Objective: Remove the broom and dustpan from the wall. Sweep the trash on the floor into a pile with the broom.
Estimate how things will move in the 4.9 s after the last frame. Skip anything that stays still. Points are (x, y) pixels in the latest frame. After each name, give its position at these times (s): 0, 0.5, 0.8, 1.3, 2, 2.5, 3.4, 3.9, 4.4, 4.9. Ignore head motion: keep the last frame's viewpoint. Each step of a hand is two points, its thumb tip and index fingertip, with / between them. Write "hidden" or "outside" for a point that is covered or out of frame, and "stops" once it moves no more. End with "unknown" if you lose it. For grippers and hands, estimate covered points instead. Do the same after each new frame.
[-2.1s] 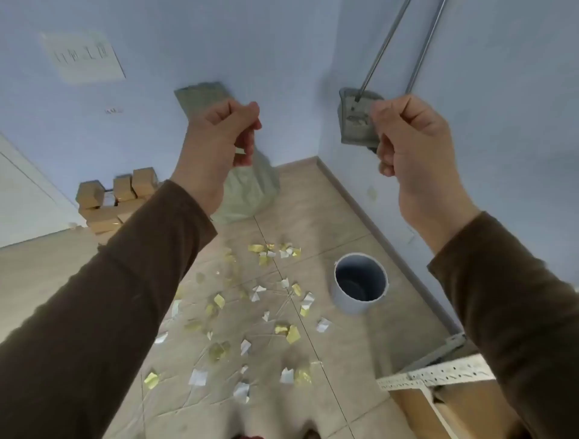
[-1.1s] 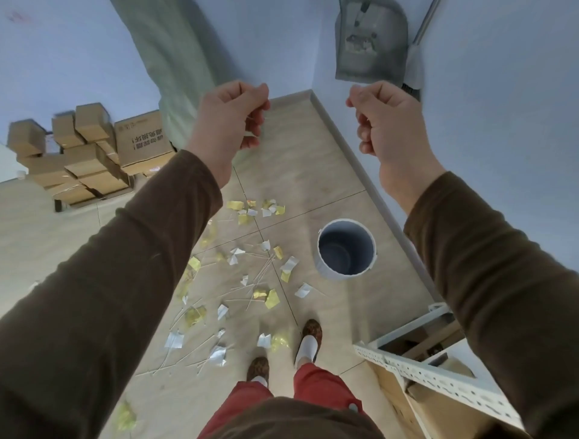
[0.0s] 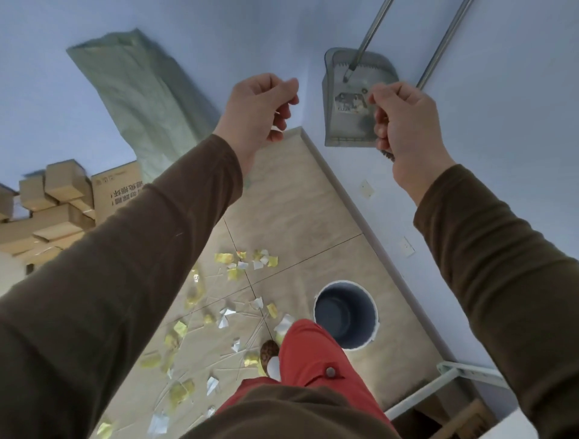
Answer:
grey broom with metal handle: (432, 63) (432, 63) (432, 63) (432, 63) (432, 63) outside (468, 18) (397, 119) (359, 172) (332, 189)
translucent grey long-handled dustpan: (355, 91) (355, 91) (355, 91) (355, 91) (355, 91) outside (376, 39) (330, 159) (310, 246) (327, 299)
left hand: (296, 84)/(292, 102) outside outside outside outside outside outside (349, 20)/(362, 25) (318, 40)/(349, 118) (303, 149)/(299, 162)
right hand: (377, 90)/(371, 102) outside outside outside outside outside outside outside (413, 83)/(389, 105) (379, 151)/(365, 153)

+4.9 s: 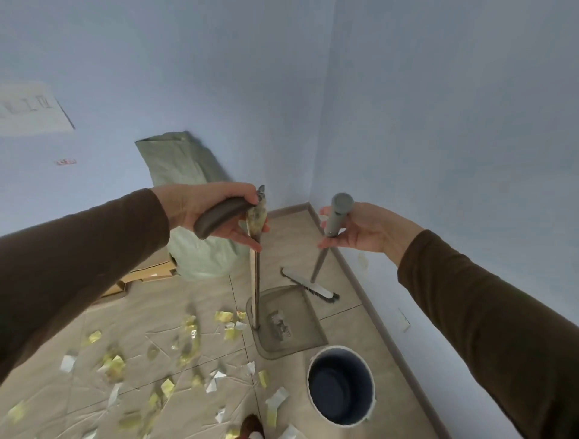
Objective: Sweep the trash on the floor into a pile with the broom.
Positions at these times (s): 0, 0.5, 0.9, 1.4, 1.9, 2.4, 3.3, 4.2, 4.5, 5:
grey broom with metal handle: (323, 253) (287, 303) (241, 400) outside outside outside outside outside outside outside
translucent grey long-handled dustpan: (276, 315) (221, 317) (140, 420) outside outside outside outside outside outside outside
left hand: (261, 207)/(268, 218) (164, 314)/(167, 305) outside outside unknown
right hand: (327, 216)/(320, 217) (283, 314)/(284, 318) outside outside outside outside unknown

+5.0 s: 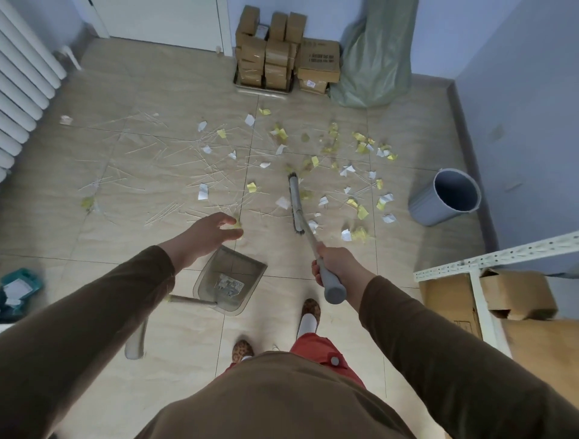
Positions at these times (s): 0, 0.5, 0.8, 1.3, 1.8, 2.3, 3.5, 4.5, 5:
grey broom with metal handle: (311, 239) (415, 202) (433, 194) (381, 160) (431, 161) (431, 160) (383, 124) (427, 105) (424, 98)
yellow and white paper scraps and sticks: (289, 172) (289, 172) (289, 172) (343, 118) (341, 116) (348, 120) (334, 102) (349, 94) (353, 79)
left hand: (242, 231)/(238, 221) (326, 207)/(315, 204) (350, 199)/(343, 197) (332, 170)/(325, 172) (350, 157)/(345, 159) (359, 148)/(354, 149) (337, 123)/(337, 124) (371, 96)/(369, 97) (375, 90)/(375, 90)
right hand: (316, 243)/(314, 257) (415, 215)/(411, 213) (420, 208)/(416, 205) (381, 172)/(381, 169) (423, 173)/(421, 172) (413, 166)/(411, 164) (382, 134)/(379, 136) (426, 109)/(423, 114) (434, 108)/(431, 107)

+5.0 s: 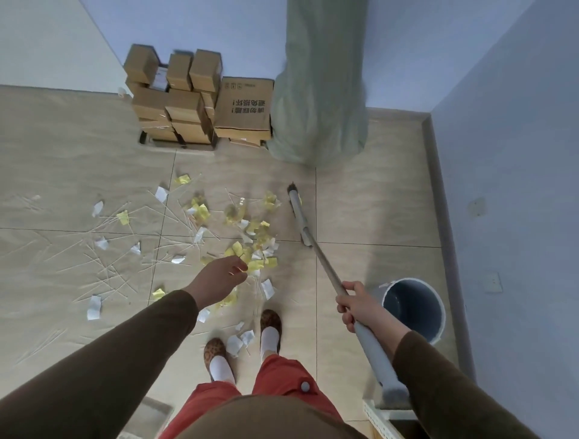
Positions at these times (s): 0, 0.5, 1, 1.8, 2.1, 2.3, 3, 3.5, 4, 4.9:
grey broom with metal handle: (330, 272) (295, 226) (255, 287) (176, 430) (138, 415) outside outside (105, 393) outside outside
yellow and white paper scraps and sticks: (213, 249) (208, 250) (174, 278) (118, 337) (94, 345) (66, 368) (33, 390) (72, 334) (50, 326) outside
left hand: (244, 274)/(246, 271) (205, 274)/(207, 272) (177, 313)/(181, 309) (100, 414)/(107, 408) (92, 415)/(100, 408) (81, 416)/(92, 406) outside (11, 406)/(24, 396) outside outside
right hand: (340, 300)/(340, 287) (290, 249)/(297, 233) (264, 316)/(265, 298) outside (129, 423)/(131, 421) outside outside (119, 400)/(117, 400) outside outside

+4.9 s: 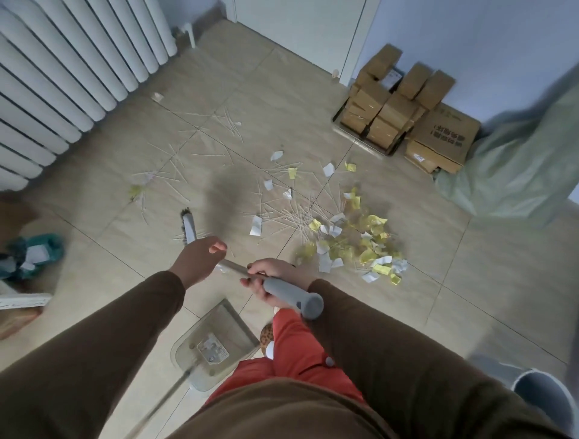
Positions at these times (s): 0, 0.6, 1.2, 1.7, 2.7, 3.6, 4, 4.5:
grey broom with metal handle: (237, 269) (286, 214) (213, 202) (257, 186) (120, 128) (110, 98) (146, 79) (201, 112)
yellow and white paper scraps and sticks: (330, 228) (329, 187) (320, 180) (304, 166) (264, 120) (242, 111) (261, 118) (256, 110)
left hand: (221, 251)/(226, 252) (219, 210)/(222, 211) (199, 195)/(203, 197) (187, 185)/(191, 187) (103, 134)/(110, 139) (91, 121)/(98, 124) (103, 117)/(110, 117) (149, 120)/(153, 122)
right hand: (250, 277)/(247, 279) (297, 222)/(295, 222) (221, 204)/(218, 206) (264, 194)/(260, 194) (133, 132)/(127, 131) (122, 103)/(119, 107) (156, 84)/(153, 88) (208, 122)/(212, 123)

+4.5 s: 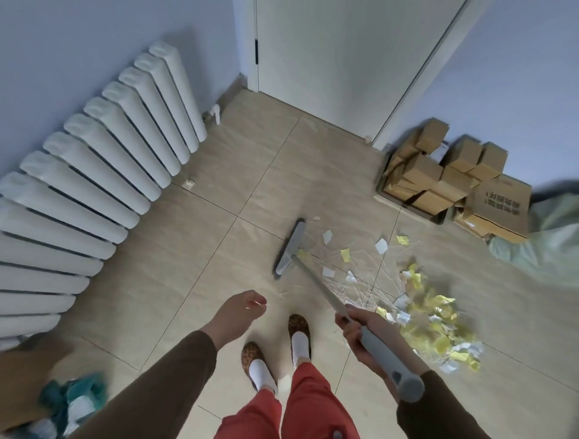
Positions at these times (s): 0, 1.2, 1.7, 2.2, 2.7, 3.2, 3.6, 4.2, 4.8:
grey broom with metal handle: (327, 294) (403, 259) (418, 224) (442, 297) (360, 305) (402, 338) (486, 406) (492, 426) outside
yellow and white paper scraps and sticks: (412, 303) (452, 270) (469, 286) (469, 304) (453, 327) (475, 341) (537, 369) (507, 367) (574, 412)
left hand: (263, 308)/(265, 306) (322, 238)/(324, 238) (336, 254)/(336, 252) (358, 267)/(356, 264) (300, 300)/(297, 296) (326, 322)/(323, 318) (403, 350)/(398, 344) (397, 359)/(391, 355) (470, 405)/(468, 401)
right hand: (345, 313)/(344, 309) (413, 269)/(407, 268) (427, 236)/(418, 235) (450, 313)/(440, 307) (371, 330)/(366, 318) (411, 355)/(406, 355) (493, 429)/(490, 417) outside outside

